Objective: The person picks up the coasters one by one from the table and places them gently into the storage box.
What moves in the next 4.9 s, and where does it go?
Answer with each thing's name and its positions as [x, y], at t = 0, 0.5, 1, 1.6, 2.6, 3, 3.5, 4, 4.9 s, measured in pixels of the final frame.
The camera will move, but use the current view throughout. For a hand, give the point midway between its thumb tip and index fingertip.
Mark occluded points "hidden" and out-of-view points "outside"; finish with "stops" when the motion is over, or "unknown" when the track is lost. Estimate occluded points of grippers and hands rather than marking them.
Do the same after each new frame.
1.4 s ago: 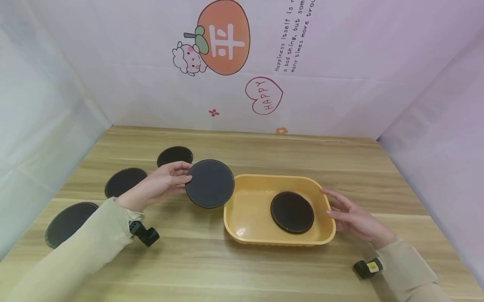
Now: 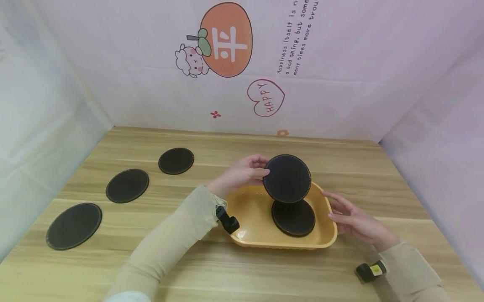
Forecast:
round black coaster: [287, 179] [294, 191] [294, 205] [293, 212] [292, 214] stops
left hand: [276, 168] [285, 179] [287, 191] [285, 195] [281, 193] [283, 194] [278, 178] [242, 161] [186, 158]

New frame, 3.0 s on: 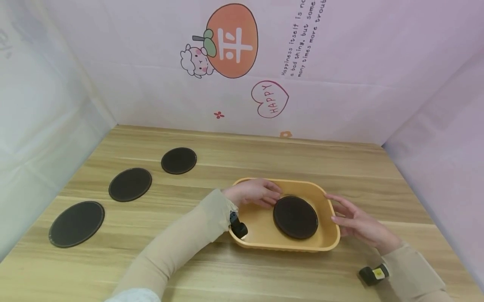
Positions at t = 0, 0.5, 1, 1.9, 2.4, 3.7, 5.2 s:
round black coaster: [179, 161] [179, 161] [179, 161] [179, 161] [179, 161] [180, 163] [182, 177]
left hand: [286, 195] [282, 180] [245, 162] [190, 158] [189, 158] [195, 165] [191, 170]

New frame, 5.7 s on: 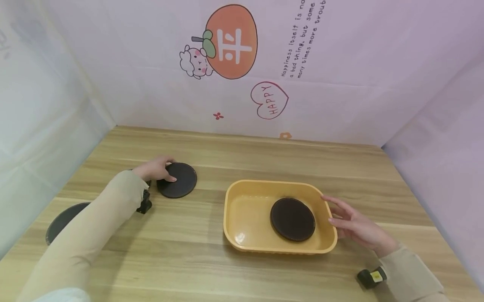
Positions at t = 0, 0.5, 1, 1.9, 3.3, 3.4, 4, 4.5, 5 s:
round black coaster: [177, 180] [180, 186] [187, 183] [219, 163] [300, 207] [300, 208] [295, 219] [295, 223] [295, 224]
left hand: [182, 171] [178, 173] [182, 170] [207, 155] [292, 189] [292, 192] [292, 202] [288, 206] [286, 201]

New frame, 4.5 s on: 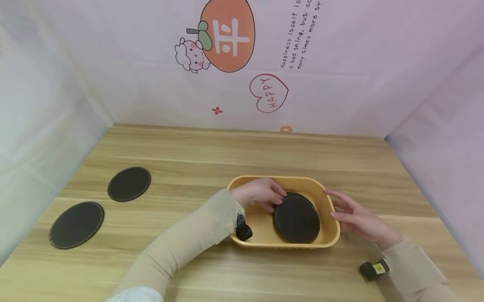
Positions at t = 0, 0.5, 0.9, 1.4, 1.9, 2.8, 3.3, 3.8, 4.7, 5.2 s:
round black coaster: [129, 184] [129, 184] [129, 184] [129, 184] [129, 184] [129, 184] [129, 184] [129, 184] [135, 184] [144, 186]
left hand: [290, 201] [288, 197] [289, 194] [284, 177] [252, 164] [209, 188] [159, 173] [143, 175] [151, 178] [161, 179]

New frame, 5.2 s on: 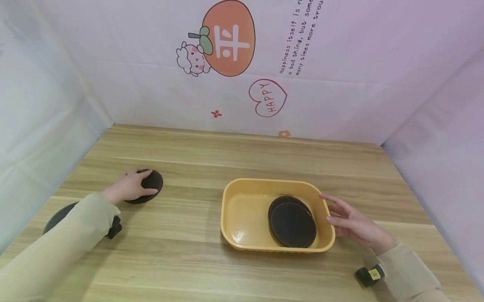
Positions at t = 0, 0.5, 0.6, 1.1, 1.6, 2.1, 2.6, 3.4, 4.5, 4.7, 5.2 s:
round black coaster: [142, 186] [150, 192] [152, 194] [161, 199] [168, 199] [172, 195] [181, 182] [228, 172] [295, 196] [295, 206] [292, 215]
left hand: [159, 180] [159, 182] [159, 183] [157, 187] [162, 186] [166, 183] [173, 172] [217, 159] [287, 179] [289, 188] [288, 197]

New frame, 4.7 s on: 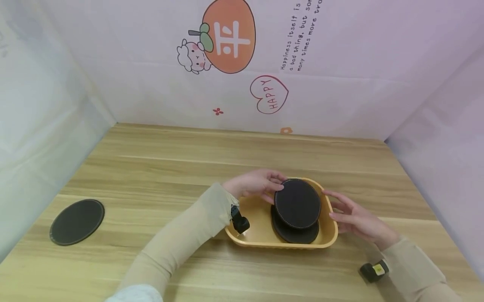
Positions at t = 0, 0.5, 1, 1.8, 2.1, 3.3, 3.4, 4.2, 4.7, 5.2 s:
round black coaster: [297, 203] [294, 212] [293, 214] stops
left hand: [291, 185] [290, 194] [288, 196] [286, 199] [286, 198] [264, 172] [256, 170] [200, 186] [141, 186] [98, 206]

